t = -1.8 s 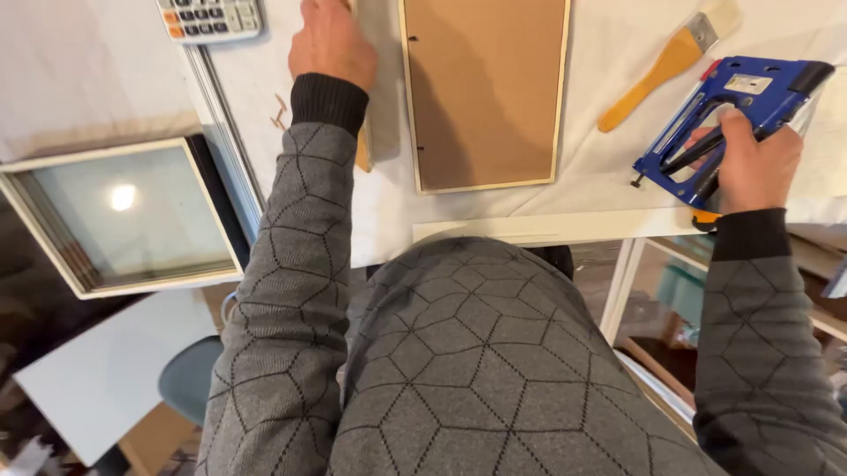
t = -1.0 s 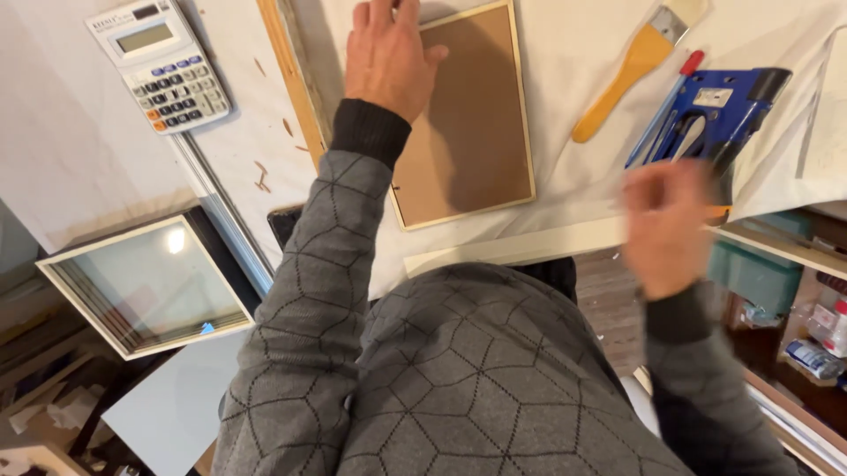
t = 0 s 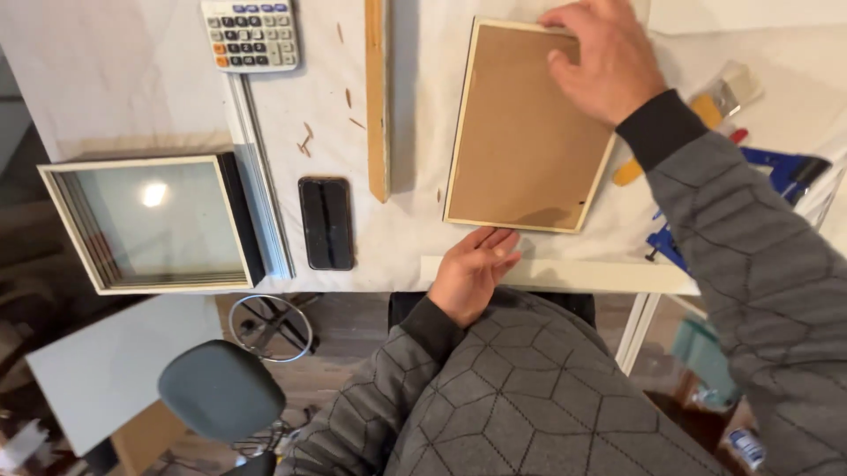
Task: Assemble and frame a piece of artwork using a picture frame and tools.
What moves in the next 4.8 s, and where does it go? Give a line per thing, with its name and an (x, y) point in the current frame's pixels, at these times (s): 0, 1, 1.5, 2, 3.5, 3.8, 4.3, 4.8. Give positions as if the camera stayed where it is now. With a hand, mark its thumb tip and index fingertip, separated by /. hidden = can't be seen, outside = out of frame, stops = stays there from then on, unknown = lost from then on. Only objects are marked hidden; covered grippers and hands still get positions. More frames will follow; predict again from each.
light wooden picture frame with brown backing: (532, 127) (533, 149) stops
long wooden strip: (379, 87) (379, 87) (379, 87) (379, 87) (418, 124) (452, 160) (450, 135) (449, 128)
blue staple gun: (754, 192) (754, 192) (754, 192) (754, 192) (739, 230) (736, 226) (722, 189) (500, 125)
left hand: (497, 250)/(506, 223) (419, 243)/(408, 237) (432, 221)/(422, 223) (425, 245)/(409, 234) (421, 175)/(395, 136) (462, 213)/(433, 175) (468, 156)/(436, 123) (458, 146)/(425, 117)
right hand: (561, 58)/(560, 36) (697, 192)/(699, 189) (653, 227)/(658, 211) (684, 234)/(689, 218) (739, 216)/(725, 213) (733, 210)/(722, 207) (720, 200)/(715, 195) (507, 150)/(511, 119)

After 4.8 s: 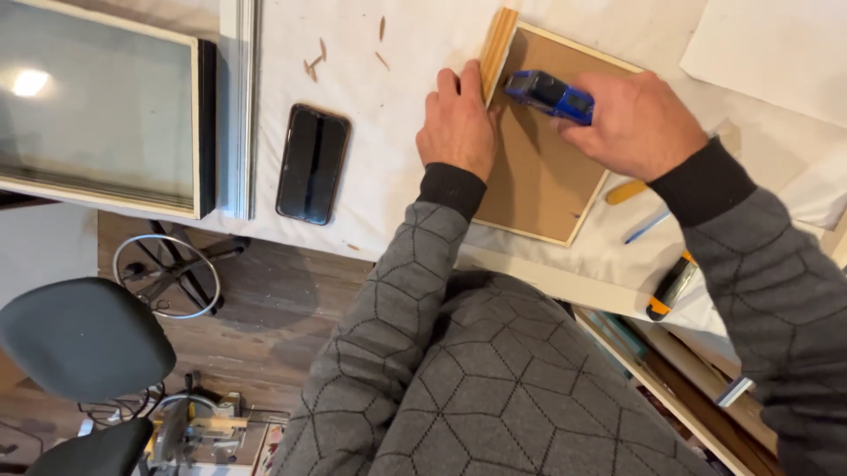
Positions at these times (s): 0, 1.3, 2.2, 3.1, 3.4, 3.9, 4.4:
light wooden picture frame with brown backing: (549, 138) (549, 138) (549, 138) (549, 138) (549, 138) (549, 138) (581, 148)
long wooden strip: (486, 90) (483, 90) (495, 73) (484, 87) (418, 106) (431, 61) (569, 32)
blue staple gun: (556, 98) (655, 115) (515, 169) (580, 177) (703, 266) (709, 258) (709, 260)
left hand: (496, 109)/(474, 65) (489, 129)/(467, 88) (483, 94)/(479, 80) (489, 101)/(470, 74) (450, 89)/(427, 50) (476, 89)/(468, 48) (625, 43)/(622, 42)
right hand: (561, 125)/(572, 94) (642, 157)/(673, 133) (511, 193)/(533, 179) (573, 225)/(596, 210) (721, 262)/(705, 271) (773, 266)/(788, 272) (576, 260)/(556, 251)

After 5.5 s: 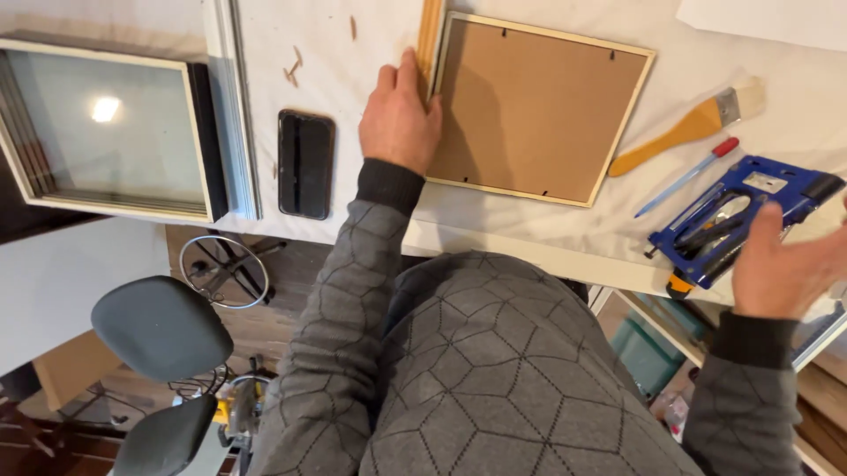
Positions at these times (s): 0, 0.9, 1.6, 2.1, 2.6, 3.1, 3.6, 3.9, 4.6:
long wooden strip: (426, 77) (412, 100) (414, 103) (426, 96) (422, 96) (425, 105) (431, 60) (429, 42) (428, 40)
blue staple gun: (741, 216) (749, 218) (751, 220) (744, 215) (748, 200) (760, 180) (544, 20) (522, 1) (513, 4)
left hand: (436, 101)/(406, 50) (417, 110)/(394, 78) (418, 106)/(393, 76) (433, 123)/(407, 78) (424, 167)/(391, 134) (422, 163)/(398, 108) (448, 78)/(408, 27) (424, 54)/(401, 7) (444, 59)/(409, 22)
right hand: (770, 227)/(835, 201) (741, 223)/(743, 210) (760, 223)/(773, 210) (748, 207)/(755, 200) (753, 196)/(748, 189) (730, 200)/(739, 186) (532, 63)/(559, 38) (502, 39)/(526, 14) (489, 36)/outside

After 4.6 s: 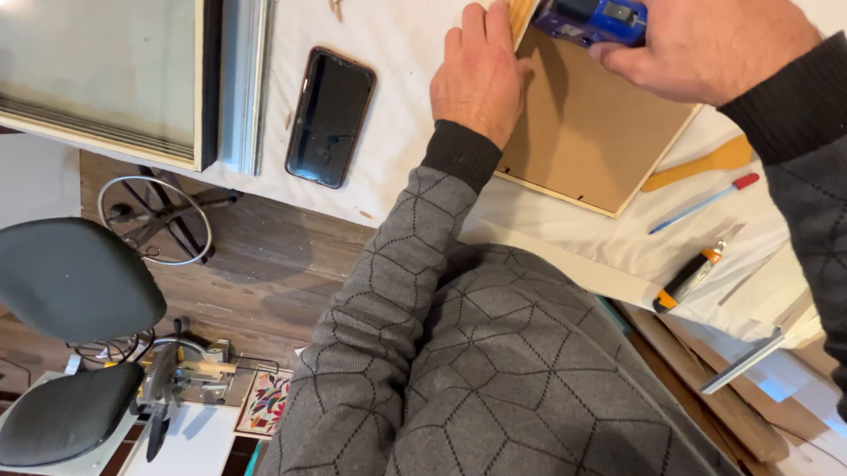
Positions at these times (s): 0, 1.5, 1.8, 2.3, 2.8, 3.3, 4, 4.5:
light wooden picture frame with brown backing: (596, 114) (596, 114) (596, 114) (596, 114) (596, 114) (596, 114) (596, 114) (592, 130)
long wooden strip: (516, 40) (500, 105) (494, 94) (488, 98) (491, 97) (472, 90) (553, 87) (553, 87)
blue staple gun: (593, 20) (539, 189) (518, 184) (504, 179) (512, 175) (760, 298) (792, 285) (828, 288)
left hand: (524, 65)/(503, 14) (510, 51)/(506, 43) (506, 46)/(507, 38) (512, 52)/(512, 38) (512, 60)/(507, 38) (469, 57)/(453, 10) (564, 152)/(557, 125) (617, 122)/(616, 98)
right hand: (602, 60)/(620, 5) (542, 213)/(563, 192) (522, 206)/(544, 187) (517, 200)/(546, 186) (529, 203)/(560, 192) (748, 283)/(730, 283) (781, 268)/(770, 268) (816, 285)/(827, 283)

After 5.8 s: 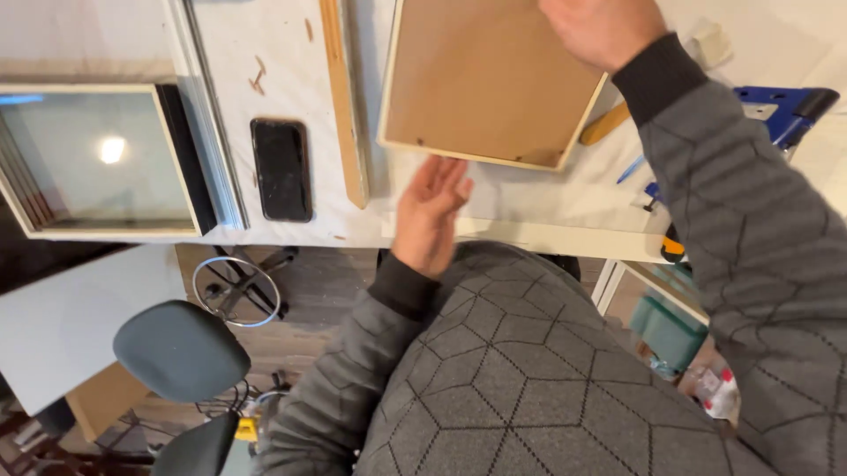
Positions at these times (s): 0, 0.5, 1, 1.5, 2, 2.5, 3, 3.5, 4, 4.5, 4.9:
light wooden picture frame with brown backing: (492, 69) (505, 100) (494, 85) stops
long wooden strip: (344, 90) (344, 90) (354, 99) (369, 100) (365, 66) (365, 62) (364, 55) (365, 57) (381, 88) (381, 106) (386, 91)
blue staple gun: (768, 132) (768, 132) (768, 132) (705, 156) (437, 43) (361, 29) (349, 28) (350, 28) (419, 92) (383, 168) (374, 167)
left hand: (460, 191)/(437, 149) (466, 208)/(463, 182) (369, 106)/(339, 69) (391, 118)/(354, 81) (388, 73)/(350, 33) (385, 74)/(350, 31) (387, 75)/(348, 30) (390, 76)/(350, 31) (400, 84)/(364, 54) (388, 76)/(381, 54) (393, 76)/(386, 54)
right hand: (556, 15)/(566, 13) (522, 37)/(502, 19) (790, 102)/(804, 125) (742, 136)/(740, 143) (495, 53)/(525, 22) (423, 45)/(443, 13) (417, 44)/(438, 13) (412, 44)/(435, 13) (467, 98)/(480, 54) (418, 181)/(436, 156) (411, 179)/(430, 156)

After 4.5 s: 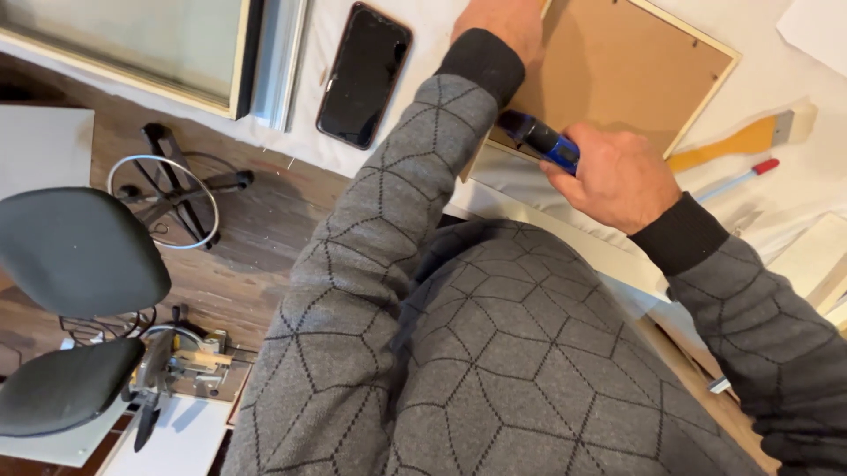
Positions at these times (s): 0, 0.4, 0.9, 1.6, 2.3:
long wooden strip: (513, 66) (525, 53) (523, 56) (519, 31) (514, 29)
blue staple gun: (543, 140) (526, 135) (540, 135) (835, 293) outside
left hand: (532, 36)/(534, 9) (533, 39)/(536, 11) (540, 47)/(524, 10) (530, 38)/outside (533, 32)/outside
right hand: (546, 166)/(572, 148) (537, 161)/(567, 145) (550, 163)/(585, 145) (846, 278)/(824, 282) outside

